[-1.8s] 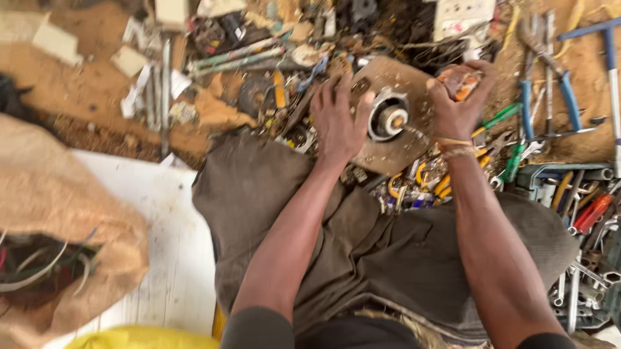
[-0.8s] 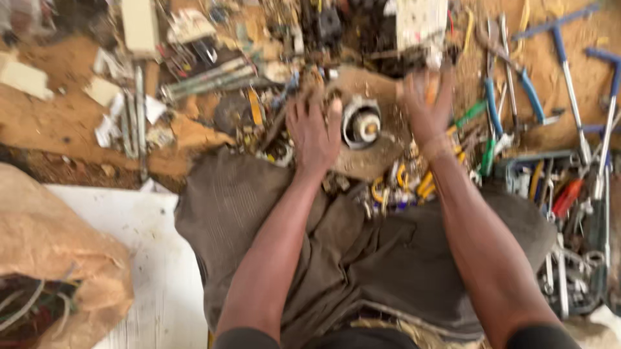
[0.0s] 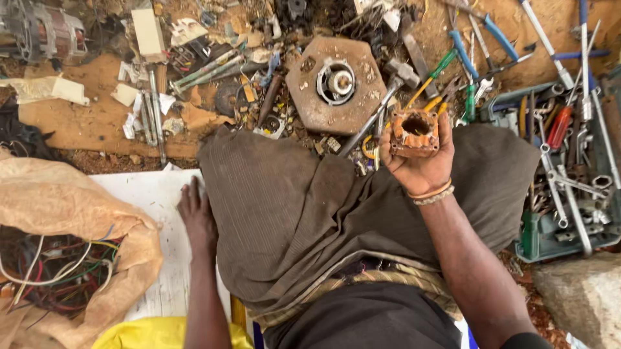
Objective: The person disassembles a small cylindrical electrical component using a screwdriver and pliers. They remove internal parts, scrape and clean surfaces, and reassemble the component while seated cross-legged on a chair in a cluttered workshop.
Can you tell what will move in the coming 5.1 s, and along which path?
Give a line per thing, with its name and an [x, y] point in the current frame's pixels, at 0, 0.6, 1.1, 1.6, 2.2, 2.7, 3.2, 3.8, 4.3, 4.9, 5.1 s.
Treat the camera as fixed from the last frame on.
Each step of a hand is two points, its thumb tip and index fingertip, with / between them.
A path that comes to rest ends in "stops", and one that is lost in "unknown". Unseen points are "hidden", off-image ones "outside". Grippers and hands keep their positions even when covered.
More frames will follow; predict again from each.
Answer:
rusty square motor stator: [414, 132] [401, 143] [400, 142] [396, 144] [406, 75] [400, 74] [387, 46] [396, 71] [401, 97] [373, 151] [371, 154]
left hand: [201, 202]/[204, 182] [198, 188]/[194, 173] [148, 242]/[141, 237] [185, 197]/[197, 188] [303, 86]/[288, 75] [309, 85]/[295, 74] [310, 89]/[294, 75] [310, 86]/[294, 75] [315, 74]/[303, 59] [371, 178]/[365, 155] [372, 180]/[365, 161]
right hand: [447, 118]/[405, 117] [436, 127]/[392, 127] [435, 122]/[383, 124] [431, 124]/[380, 126] [399, 69]/[413, 57] [382, 64]/[398, 40] [379, 46]/[391, 38] [377, 62]/[406, 31] [405, 75]/[398, 73] [401, 130]/[371, 130] [399, 131]/[363, 132]

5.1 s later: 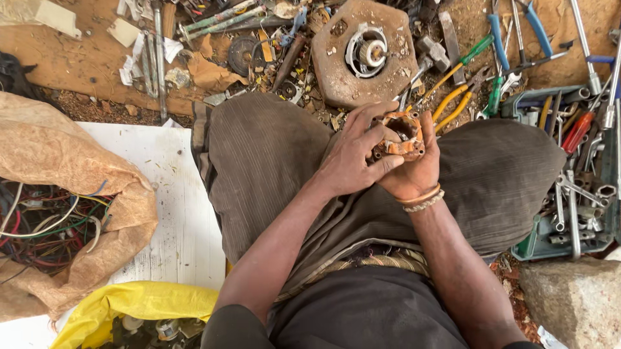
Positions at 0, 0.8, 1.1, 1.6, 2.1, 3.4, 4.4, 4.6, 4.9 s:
rusty square motor stator: [400, 136] [397, 132] [284, 145] hidden hidden hidden hidden hidden hidden
metal rotor with shaft: [373, 52] [373, 52] [373, 52] [373, 52] [373, 52] [326, 85] [324, 67] [327, 65] [333, 71]
round aluminium motor end housing: [366, 51] [366, 51] [366, 51] [366, 51] [366, 51] [319, 79] [317, 60] [321, 56] [327, 61]
green-handled screwdriver with yellow shaft: [459, 66] [459, 66] [459, 66] [459, 66] [459, 66] [459, 66] [477, 86] [560, 65] [470, 113]
left hand: [398, 163]/[394, 142] [397, 153]/[392, 146] [297, 175]/[290, 169] outside/[142, 342] [297, 120]/[307, 116] [305, 52]/[325, 58] [298, 37]/[319, 35] [300, 33]/[327, 35] [308, 37]/[337, 40]
right hand: [430, 114]/[393, 111] [425, 111]/[394, 110] [419, 115]/[373, 114] [414, 122]/[362, 126] [400, 121]/[392, 113] [355, 116]/[352, 93] [498, 86]/[484, 74] [567, 81]/[564, 82] [475, 125]/[478, 109]

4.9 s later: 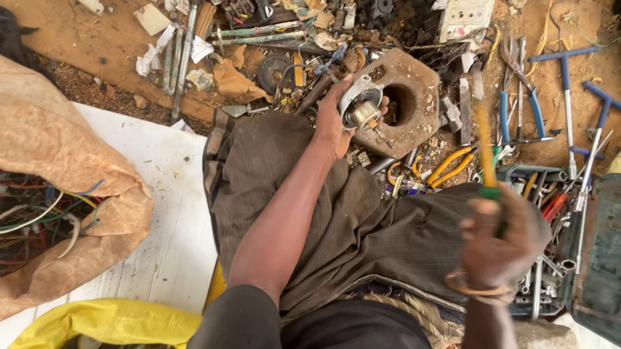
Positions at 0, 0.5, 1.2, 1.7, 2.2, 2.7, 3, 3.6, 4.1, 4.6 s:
metal rotor with shaft: [365, 114] [366, 112] [365, 120] [361, 112] [352, 104] [352, 99] [349, 97] [358, 99] [363, 97] [363, 97]
round aluminium motor end housing: [359, 103] [362, 98] [361, 102] [356, 96] [346, 90] [345, 88] [342, 86] [351, 90] stops
green-handled screwdriver with yellow shaft: [489, 184] [423, 178] [419, 174] [426, 148] [413, 128] [407, 111] [405, 107] [415, 89] [416, 92] [412, 94]
left hand: [347, 77]/[372, 85] [352, 76]/[377, 82] [349, 83]/[375, 89] [345, 76]/[367, 79] [332, 68]/[348, 74] [330, 62]/[353, 70] [330, 60]/[351, 67] [335, 67]/[359, 73] [336, 67]/[362, 71] [339, 67]/[366, 71]
right hand: [494, 197]/[499, 183] [428, 188]/[437, 172] [423, 186]/[431, 169] [425, 161]/[431, 144] [425, 140]/[430, 140] [419, 129]/[446, 113] [430, 123]/[440, 113] [420, 85]/[442, 65] [386, 80]/[413, 57] [389, 80]/[408, 56]

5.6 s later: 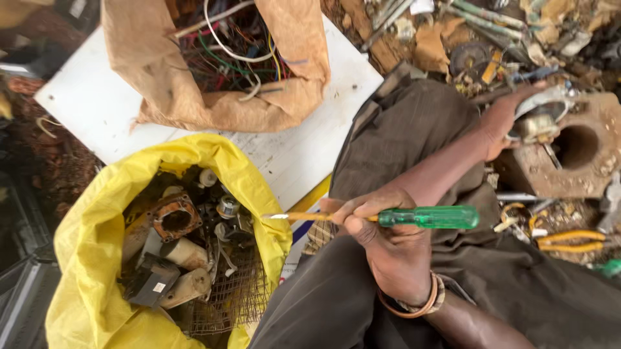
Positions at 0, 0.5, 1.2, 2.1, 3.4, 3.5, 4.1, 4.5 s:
metal rotor with shaft: [539, 128] [538, 136] [570, 198] [531, 220] [523, 203] [521, 199] [497, 165] [500, 163]
round aluminium motor end housing: [539, 110] [538, 121] [569, 184] [532, 201] [520, 184] [519, 181] [505, 147] [515, 152]
green-handled screwdriver with yellow shaft: [378, 218] [609, 235] [564, 234] [545, 252] [513, 256] [512, 254] [620, 267] [516, 168]
left hand: [545, 80]/[548, 90] [541, 85]/[578, 108] [408, 141]/[417, 133] [237, 185]/[236, 185] [531, 156]/[539, 180] [528, 155]/[526, 168] [506, 119]/[524, 137] [513, 136]/[518, 145]
right hand: [365, 214]/[367, 197] [602, 206]/[603, 212] [564, 219]/[557, 214] [536, 235]/[534, 238] [515, 232]/[534, 225] [516, 230]/[539, 223] [599, 238]/[589, 246] [518, 165]/[532, 156]

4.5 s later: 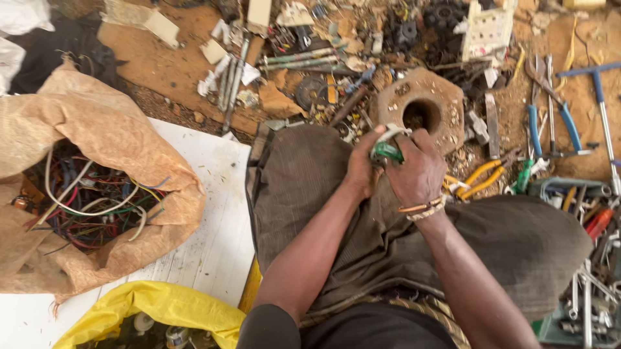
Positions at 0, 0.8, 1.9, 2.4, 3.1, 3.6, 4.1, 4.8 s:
metal rotor with shaft: [385, 154] [388, 148] [378, 148] [380, 148] [375, 140] [381, 140] [390, 146] [393, 145]
round aluminium motor end housing: [391, 139] [381, 132] [373, 132] [374, 132] [366, 126] [373, 127] [382, 135] [385, 134]
green-handled screwdriver with yellow shaft: [393, 155] [467, 160] [430, 189] [436, 185] [428, 168] [433, 149] [449, 134] [442, 132]
left hand: [380, 128]/[391, 131] [369, 115]/[387, 117] [355, 116]/[383, 119] [356, 116]/[383, 119] [349, 115]/[362, 113] [354, 113]/[366, 112] [362, 119]/[381, 120] [362, 119]/[384, 114]
right hand: [393, 152]/[397, 141] [442, 147]/[450, 153] [433, 209]/[459, 209] [441, 204]/[465, 203] [444, 189]/[451, 178] [459, 168]/[467, 155] [423, 123]/[439, 116] [411, 129]/[442, 102]

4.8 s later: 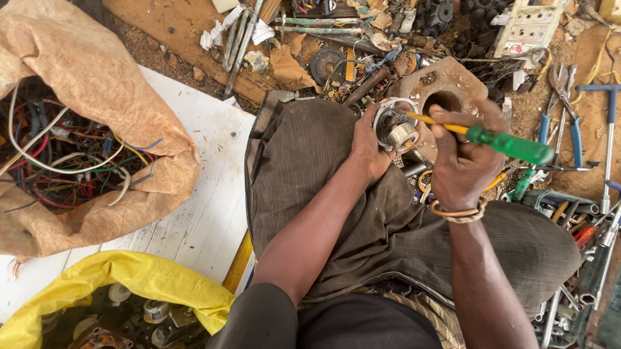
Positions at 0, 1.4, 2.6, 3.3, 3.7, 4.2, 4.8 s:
metal rotor with shaft: [403, 137] hidden [408, 138] [406, 177] [350, 200] [231, 287] outside
round aluminium motor end housing: [396, 123] hidden [405, 119] [404, 109] [380, 102] [404, 119] hidden
green-handled screwdriver with yellow shaft: [468, 132] [416, 126] [319, 279] [425, 181] [379, 195] [433, 223] [457, 200]
left hand: [375, 104]/[399, 102] [397, 109]/[410, 115] [394, 100]/[409, 106] [397, 119]/[386, 75] [349, 82]/[387, 75] [407, 140]/[409, 110] outside
right hand: [434, 124]/[475, 100] [412, 125]/[413, 117] [309, 269]/[305, 239] [408, 187]/[405, 180] [359, 232]/[360, 209] [413, 230]/[407, 217] [434, 196]/[428, 192]

